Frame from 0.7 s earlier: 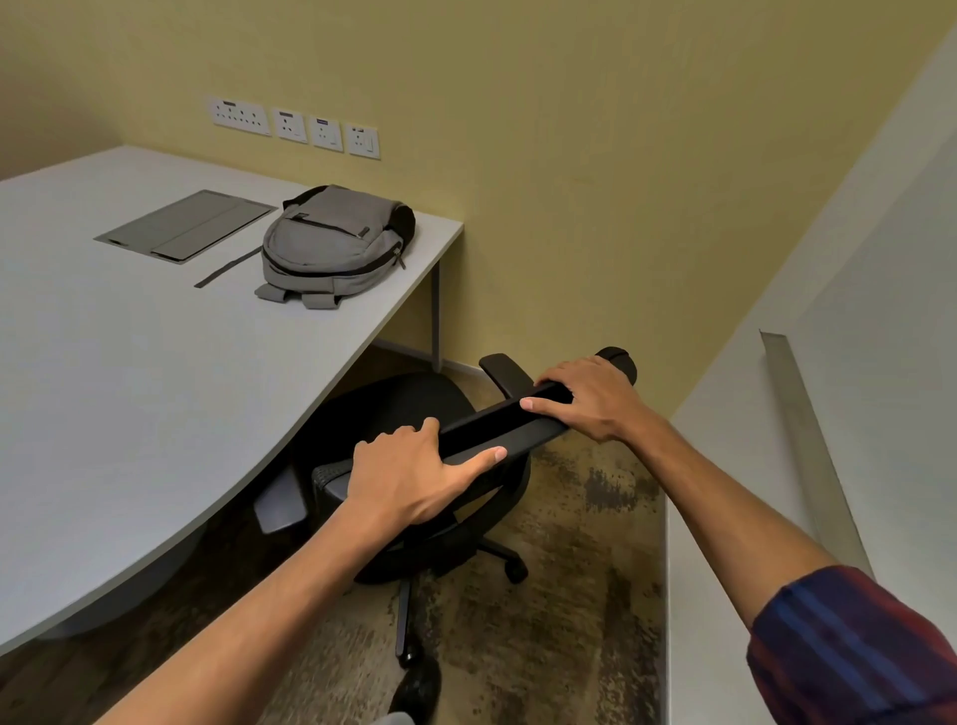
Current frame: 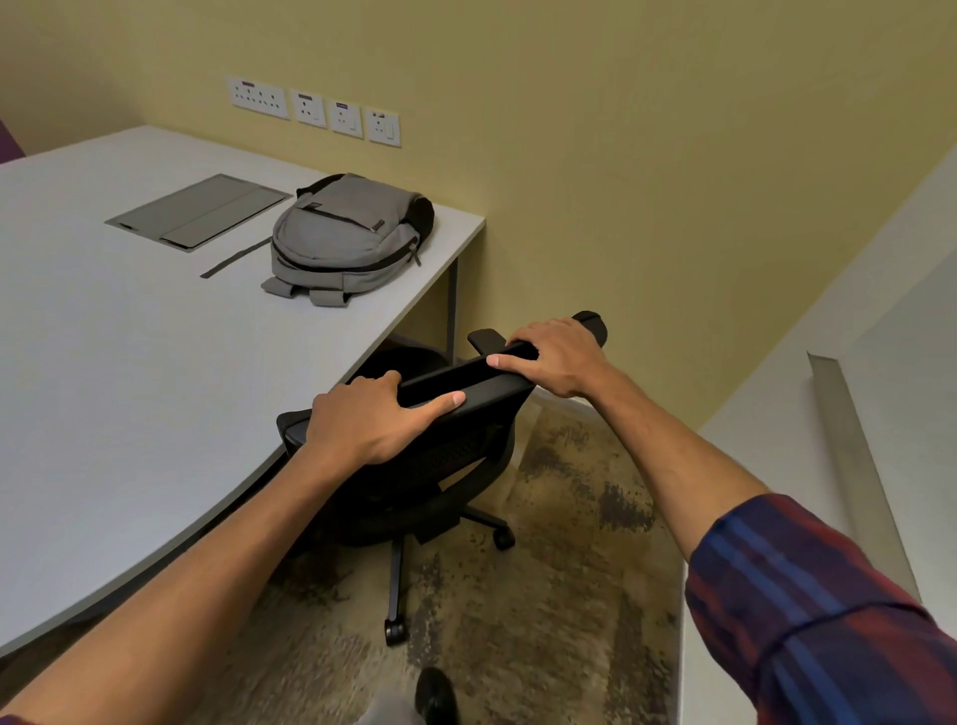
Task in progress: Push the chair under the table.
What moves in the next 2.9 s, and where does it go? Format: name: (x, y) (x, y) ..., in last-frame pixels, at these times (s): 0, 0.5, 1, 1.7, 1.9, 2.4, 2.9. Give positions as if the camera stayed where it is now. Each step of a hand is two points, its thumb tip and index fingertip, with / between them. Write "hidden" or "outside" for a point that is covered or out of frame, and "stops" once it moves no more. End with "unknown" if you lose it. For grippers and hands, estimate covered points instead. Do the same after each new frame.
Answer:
black office chair: (429, 448) (429, 371) (445, 335) (478, 292) (473, 283) (468, 271) (475, 265)
left hand: (459, 395)/(406, 383) (454, 321)/(404, 329) (472, 275)/(420, 302) (464, 233)/(420, 264) (457, 225)/(417, 257) (456, 216)/(428, 247) (446, 213)/(408, 243)
right hand: (489, 350)/(507, 354) (471, 291)/(484, 298) (475, 254)/(477, 259) (472, 219)/(469, 231) (467, 210)/(462, 224) (466, 197)/(456, 210) (464, 204)/(449, 216)

